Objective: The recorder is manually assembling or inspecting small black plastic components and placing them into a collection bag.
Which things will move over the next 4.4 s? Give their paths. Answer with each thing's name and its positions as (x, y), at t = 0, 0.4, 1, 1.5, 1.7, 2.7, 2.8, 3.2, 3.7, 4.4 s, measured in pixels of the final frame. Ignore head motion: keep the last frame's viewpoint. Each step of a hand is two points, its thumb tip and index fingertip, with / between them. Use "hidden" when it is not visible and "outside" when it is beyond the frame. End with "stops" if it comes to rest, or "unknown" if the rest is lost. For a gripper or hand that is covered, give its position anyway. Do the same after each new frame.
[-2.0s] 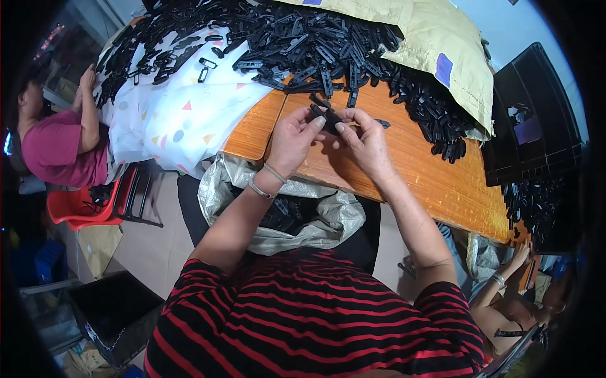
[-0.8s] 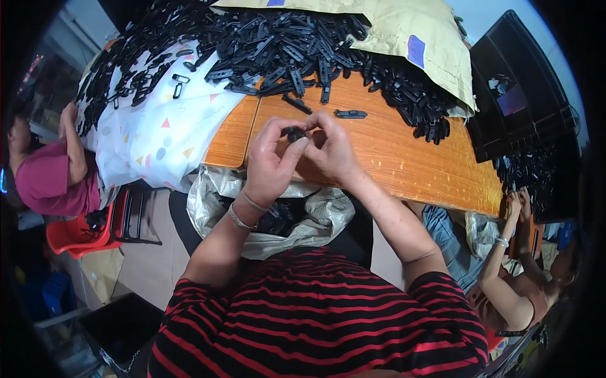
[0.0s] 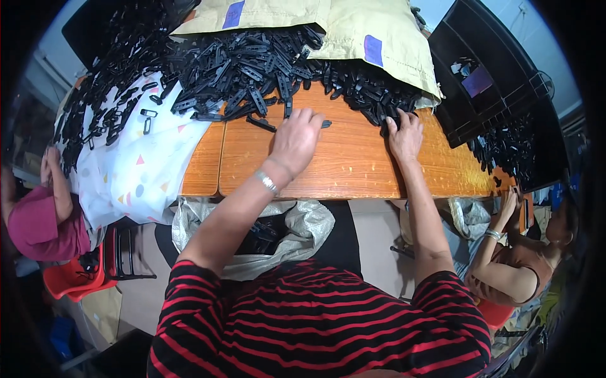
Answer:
long black plastic clip part: (320, 124) (292, 135) (275, 142) (273, 144) (273, 150) (266, 143) (264, 143) (265, 151) hidden hidden
short black plastic clip part: hidden hidden (318, 133) (293, 130) (290, 136) (284, 138) (282, 141) (277, 147) hidden hidden
handful of black plastic parts: (395, 113) (338, 112) (310, 115) (310, 115) (310, 115) (310, 115) (310, 115) (310, 115) (310, 115) hidden
left hand: (320, 134)/(321, 121) (290, 143)/(284, 137) (280, 147)/(276, 137) (282, 143)/(285, 133) (271, 142)/(276, 131) (280, 150)/(275, 133) (279, 150)/(275, 134) (282, 157)/(277, 140) (266, 195)/(263, 190) (257, 121)/(259, 118)
right hand: (388, 120)/(400, 110) (339, 118)/(345, 105) (318, 138)/(321, 127) (298, 135)/(294, 125) (291, 140)/(290, 125) (286, 148)/(288, 139) (285, 150)/(287, 140) (280, 157)/(286, 139) (279, 196)/(277, 181) (300, 131)/(302, 116)

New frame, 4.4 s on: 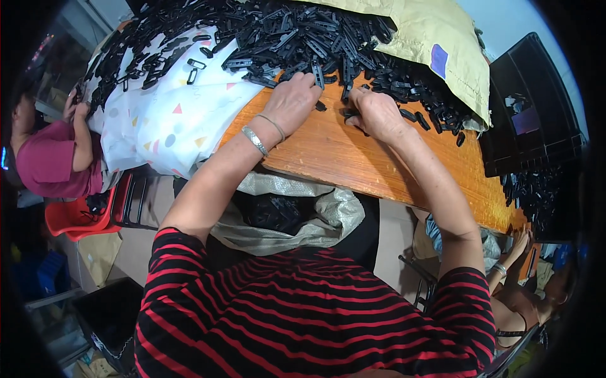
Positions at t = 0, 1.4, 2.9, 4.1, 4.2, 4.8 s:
short black plastic clip part: (350, 112) (323, 109) hidden hidden hidden hidden
long black plastic clip part: hidden hidden (238, 65) (308, 122) (308, 123) (300, 122)
short black plastic clip part: hidden hidden (367, 127) (319, 121) (318, 121) (308, 122)
left hand: (310, 97)/(312, 95) (318, 116)/(314, 101) (259, 86)/(261, 80) (311, 128)/(308, 109) (311, 128)/(308, 110) (315, 131)/(311, 114)
right hand: (350, 119)/(355, 104) (325, 116)/(326, 108) (363, 135)/(367, 122) (320, 129)/(324, 118) (320, 129)/(324, 118) (314, 130)/(323, 114)

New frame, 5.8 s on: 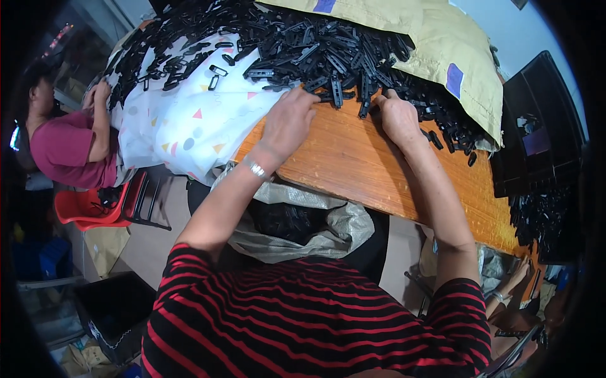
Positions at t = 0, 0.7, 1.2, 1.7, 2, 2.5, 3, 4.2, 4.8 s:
long black plastic clip part: hidden (278, 87) (299, 114) (312, 126) (314, 130) (315, 147) hidden hidden hidden
short black plastic clip part: hidden (347, 145) (351, 143) (327, 130) (324, 134) (321, 149) hidden hidden hidden
long black plastic clip part: hidden hidden (321, 104) (321, 104) (321, 104) (321, 104) (321, 104) (317, 130) (317, 128)
left hand: (314, 110)/(314, 101) (311, 100)/(309, 90) (303, 118)/(300, 105) (319, 138)/(319, 121) (328, 146)/(324, 120) (325, 154)/(325, 140) (297, 209)/(294, 198) (319, 132)/(317, 117) (325, 141)/(323, 120)
right hand: (383, 106)/(380, 104) (353, 145)/(359, 142) (354, 149)/(358, 139) (331, 140)/(332, 130) (330, 145)/(333, 134) (322, 156)/(329, 136) (395, 158)/(399, 155) (330, 139)/(336, 124) (333, 142)/(335, 130)

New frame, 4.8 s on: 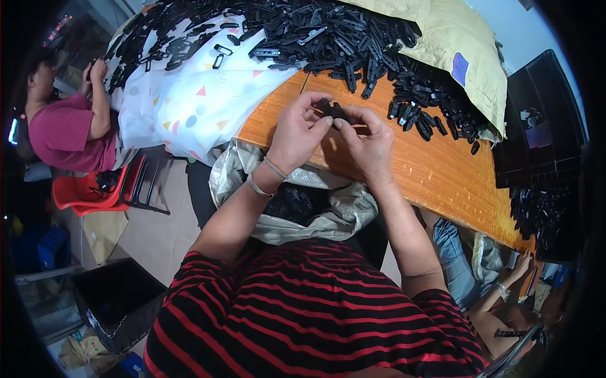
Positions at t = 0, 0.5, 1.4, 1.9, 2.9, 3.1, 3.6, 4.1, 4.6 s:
long black plastic clip part: hidden hidden (351, 67) (344, 89) (332, 117) (321, 129) hidden hidden hidden
short black plastic clip part: hidden hidden (398, 114) (381, 119) (339, 120) (327, 131) hidden hidden hidden
long black plastic clip part: hidden hidden hidden hidden (309, 99) (309, 99) (309, 99) (308, 101) (329, 118)
short black plastic clip part: hidden hidden hidden hidden hidden hidden hidden (386, 113) (376, 131)
left hand: (332, 121)/(330, 100) (334, 131)/(336, 108) (343, 81)/(349, 77) (342, 100)/(338, 91) (341, 131)/(341, 105) (334, 141)/(334, 122) (317, 126)/(311, 118) (303, 107)/(299, 100) (320, 122)/(320, 111)
right hand: (339, 122)/(342, 111) (327, 133)/(338, 114) (400, 125)/(404, 120) (383, 125)/(388, 121) (341, 127)/(352, 109) (329, 143)/(337, 122) (391, 123)/(392, 117) (391, 119)/(394, 109) (380, 129)/(381, 121)

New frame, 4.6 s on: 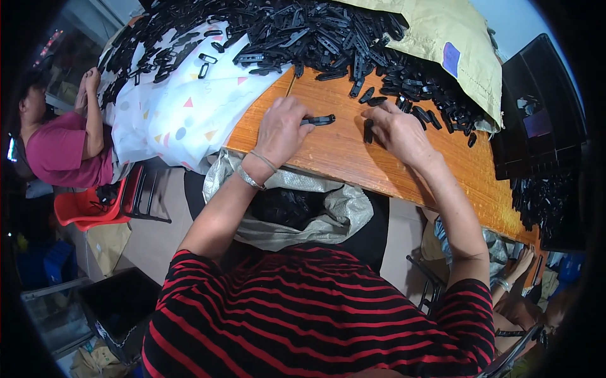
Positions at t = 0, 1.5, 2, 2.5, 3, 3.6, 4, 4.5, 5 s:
long black plastic clip part: (318, 120) (311, 123) (320, 123) (311, 181) hidden hidden hidden hidden hidden
short black plastic clip part: (368, 130) (334, 126) (336, 122) (317, 181) hidden hidden hidden hidden hidden
long black plastic clip part: hidden (331, 75) (331, 75) (331, 75) (334, 75) (340, 101) (318, 107) (318, 106) (315, 115)
short black plastic clip part: hidden hidden hidden hidden (374, 108) (359, 85) (340, 108) (337, 112) (327, 118)
left hand: (310, 124)/(309, 113) (326, 131)/(318, 110) (320, 133)/(319, 114) (307, 169)/(310, 162) (328, 83)/(328, 73) (330, 106)/(326, 97) (325, 112)/(318, 91) (327, 115)/(318, 86) (323, 123)/(321, 89)
right hand: (372, 127)/(372, 119) (333, 136)/(331, 113) (323, 132)/(333, 113) (330, 170)/(338, 154) (378, 114)/(377, 102) (355, 85)/(364, 75) (341, 111)/(343, 103) (339, 120)/(341, 111) (325, 130)/(331, 111)

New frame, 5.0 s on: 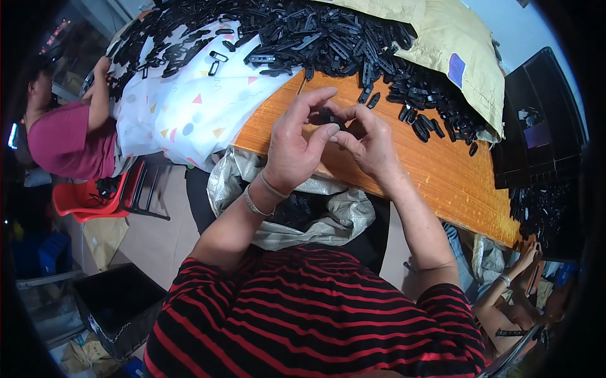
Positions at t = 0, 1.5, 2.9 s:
long black plastic clip part: hidden (348, 79) (327, 104)
short black plastic clip part: hidden (374, 123) (336, 110)
left hand: (332, 125)/(332, 92) (352, 89)/(356, 75) (342, 116)/(333, 89)
right hand: (332, 133)/(339, 115) (367, 136)/(377, 128) (342, 119)/(352, 114)

